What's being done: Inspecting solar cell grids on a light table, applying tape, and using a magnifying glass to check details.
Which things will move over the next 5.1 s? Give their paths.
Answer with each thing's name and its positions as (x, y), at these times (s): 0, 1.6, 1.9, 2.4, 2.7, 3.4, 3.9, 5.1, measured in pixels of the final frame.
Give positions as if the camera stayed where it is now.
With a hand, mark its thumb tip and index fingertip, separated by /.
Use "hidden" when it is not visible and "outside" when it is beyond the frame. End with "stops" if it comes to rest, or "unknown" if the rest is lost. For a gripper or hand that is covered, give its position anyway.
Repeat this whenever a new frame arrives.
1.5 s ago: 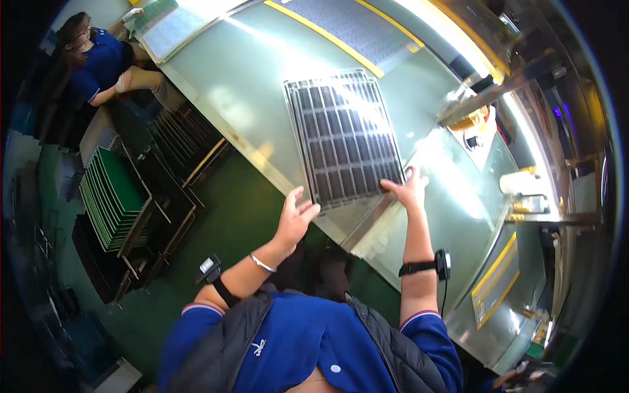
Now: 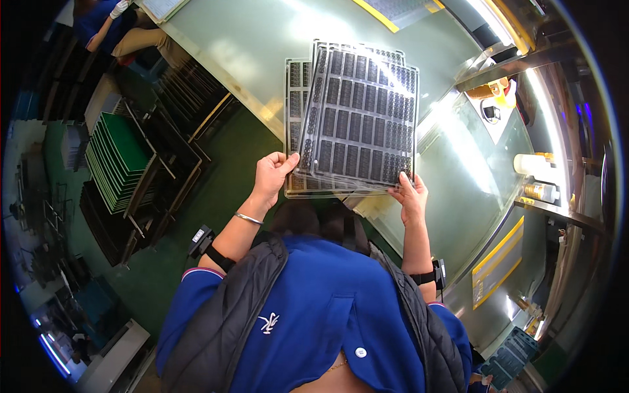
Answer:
black grid-patterned film sheets with circle columns: (346, 128) (342, 106) (347, 113) (346, 113) (338, 117) (344, 85) (357, 77) (351, 73)
black grid-patterned film sheets: (359, 116) (433, 174) (471, 241) stops
left hand: (296, 156)/(295, 162) (324, 138)/(319, 109) (319, 133)/(313, 106) (280, 139)/(278, 145) (294, 153)/(293, 155) (275, 120)/(279, 117) (296, 104)/(294, 105) (287, 92)/(287, 90)
right hand: (403, 173)/(402, 171) (445, 241)/(450, 236) (453, 284)/(456, 284) (398, 161)/(417, 149) (349, 179)/(368, 153) (418, 194)/(426, 188) (481, 145)/(481, 142) (407, 192)/(402, 184)

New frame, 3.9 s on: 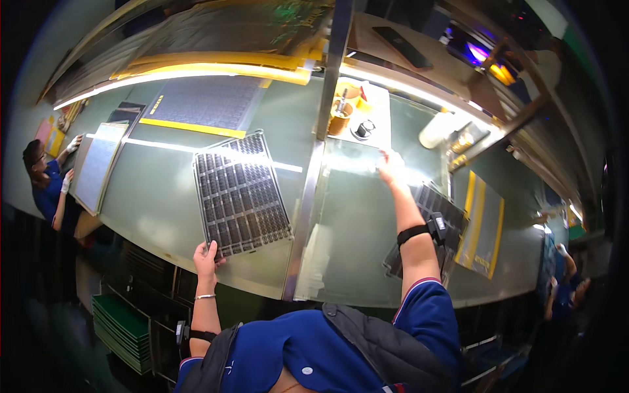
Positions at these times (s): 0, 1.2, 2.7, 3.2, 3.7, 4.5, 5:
black grid-patterned film sheets with circle columns: (241, 194) (234, 196) (230, 210) stops
small yellowish clear tape roll: hidden (324, 253) (257, 262) (247, 276) (247, 287) (236, 289) (232, 300)
left hand: (213, 243)/(214, 244) (201, 239)/(202, 236) (241, 274)/(235, 258) (241, 284)/(241, 264) (240, 286)/(242, 282) (228, 290)/(230, 281) (224, 296)/(224, 295)
right hand: (380, 158)/(380, 154) (322, 260)/(317, 255) (252, 275)/(249, 267) (247, 288)/(247, 280) (252, 297)/(249, 289) (238, 302)/(234, 291) (241, 313)/(240, 294)

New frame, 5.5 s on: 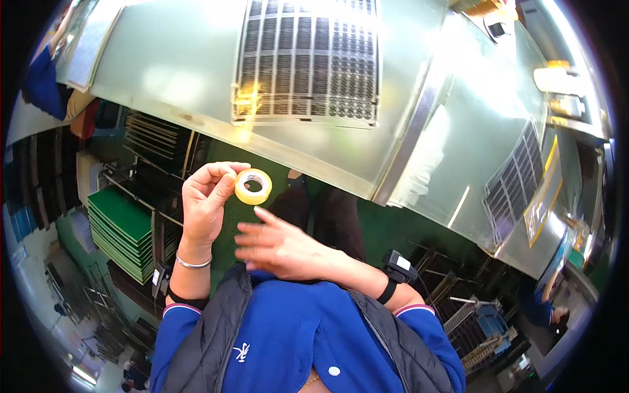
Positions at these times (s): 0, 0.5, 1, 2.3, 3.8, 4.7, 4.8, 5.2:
small yellowish clear tape roll: (253, 186) (290, 178) (282, 168) (414, 141) (401, 139) (391, 141) stops
left hand: (230, 176)/(235, 174) (271, 174)/(275, 169) (268, 163)/(270, 162) (241, 123)/(237, 125) (236, 124)/(227, 117) (374, 166)/(361, 120) (378, 166)/(368, 121) (363, 125)/(356, 122)
right hand: (263, 249)/(253, 241) (287, 203)/(290, 182) (278, 183)/(284, 178) (395, 133)/(409, 143) (386, 130)/(399, 141) (378, 132)/(389, 142) (379, 135)/(394, 144) (381, 135)/(395, 143)

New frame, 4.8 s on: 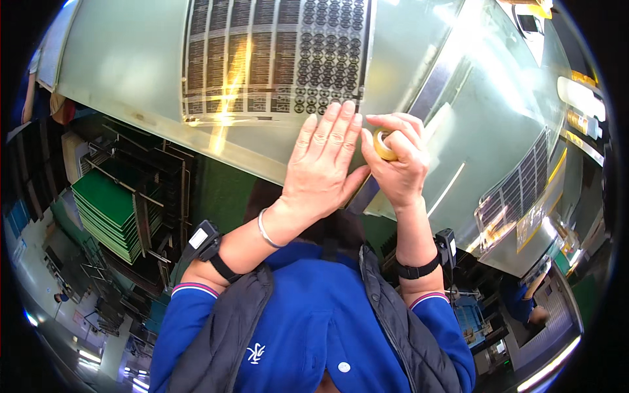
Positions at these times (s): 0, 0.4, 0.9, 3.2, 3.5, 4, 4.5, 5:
small yellowish clear tape roll: (385, 143) (388, 143) (380, 150) (405, 116) (407, 116) (405, 114) (386, 116) (384, 115)
left hand: (363, 169)/(355, 116) (347, 122)/(339, 116) (349, 119)/(338, 119) (200, 92)/(195, 89) (196, 95)/(192, 92) (196, 95)/(193, 91) (198, 95)/(182, 82) (281, 123)/(245, 79)
right hand: (367, 133)/(385, 148) (370, 133)/(385, 147) (370, 137)/(379, 147) (390, 107)/(409, 121) (382, 106)/(403, 119) (381, 105)/(402, 117) (382, 101)/(392, 117) (378, 102)/(387, 117)

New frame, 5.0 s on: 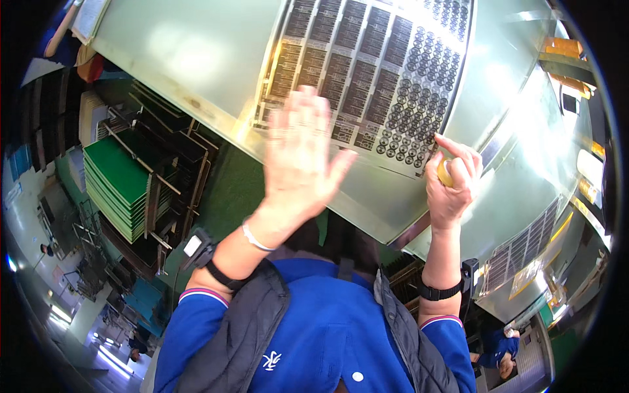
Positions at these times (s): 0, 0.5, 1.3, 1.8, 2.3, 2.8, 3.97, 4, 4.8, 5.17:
small yellowish clear tape roll: (446, 173) (456, 172) (453, 180) (450, 182) (515, 197) (507, 187) (530, 163) stops
left hand: (350, 154)/(326, 101) (424, 189)/(431, 147) (425, 143)/(414, 139) (427, 144)/(417, 139) (434, 155)/(426, 143) (264, 117)/(245, 83) (243, 54)/(222, 44) (243, 54)/(223, 44) (255, 46)/(226, 33) (246, 60)/(222, 46)
right hand: (438, 155)/(445, 173) (439, 162)/(458, 177) (436, 164)/(444, 175) (435, 185)/(441, 185) (492, 188)/(504, 192) (493, 168)/(497, 173) (466, 137)/(471, 117) (449, 143)/(455, 118) (528, 156)/(531, 143) (543, 106)/(548, 100)

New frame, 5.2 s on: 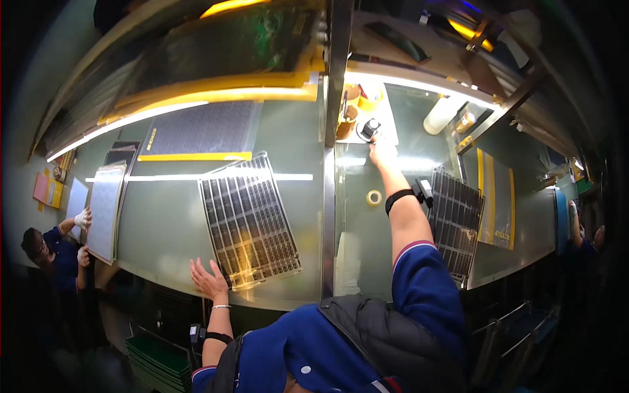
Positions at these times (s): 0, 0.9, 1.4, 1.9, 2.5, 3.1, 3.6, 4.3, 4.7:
thin black tape roll: hidden (324, 223) (283, 306) (289, 323) (303, 340) (312, 340) (317, 340) (315, 339) (304, 332)
left hand: (211, 262)/(197, 259) (266, 253)/(262, 239) (269, 307)/(253, 289) (282, 339)/(268, 321) (292, 348)/(287, 338) (299, 353)/(291, 346) (301, 353)/(296, 349) (295, 348)/(291, 346) (298, 351)/(289, 352)
right hand: (372, 147)/(372, 139) (356, 229)/(350, 232) (309, 318)/(304, 308) (297, 339)/(301, 332) (320, 343)/(312, 336) (303, 356)/(312, 352) (304, 359)/(312, 354) (304, 352)/(311, 351) (310, 332)/(314, 331)

